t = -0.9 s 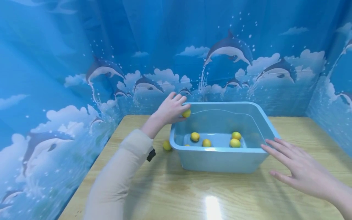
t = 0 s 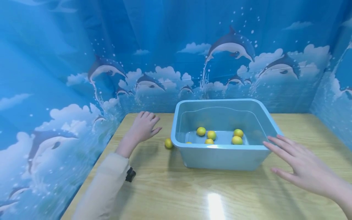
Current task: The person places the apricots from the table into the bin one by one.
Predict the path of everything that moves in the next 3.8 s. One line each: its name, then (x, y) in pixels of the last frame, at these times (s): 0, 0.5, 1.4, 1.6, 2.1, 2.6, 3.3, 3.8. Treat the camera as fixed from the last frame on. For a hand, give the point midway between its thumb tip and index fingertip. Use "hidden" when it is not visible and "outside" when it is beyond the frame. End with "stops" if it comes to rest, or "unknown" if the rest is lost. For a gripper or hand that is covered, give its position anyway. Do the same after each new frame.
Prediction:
yellow apricot: (169, 144) (169, 144) (169, 144) (168, 144) (164, 145) (159, 141) (156, 129) (159, 118)
left hand: (160, 125) (164, 141) (168, 145) (167, 146) (164, 145) (158, 142) (155, 130) (158, 119)

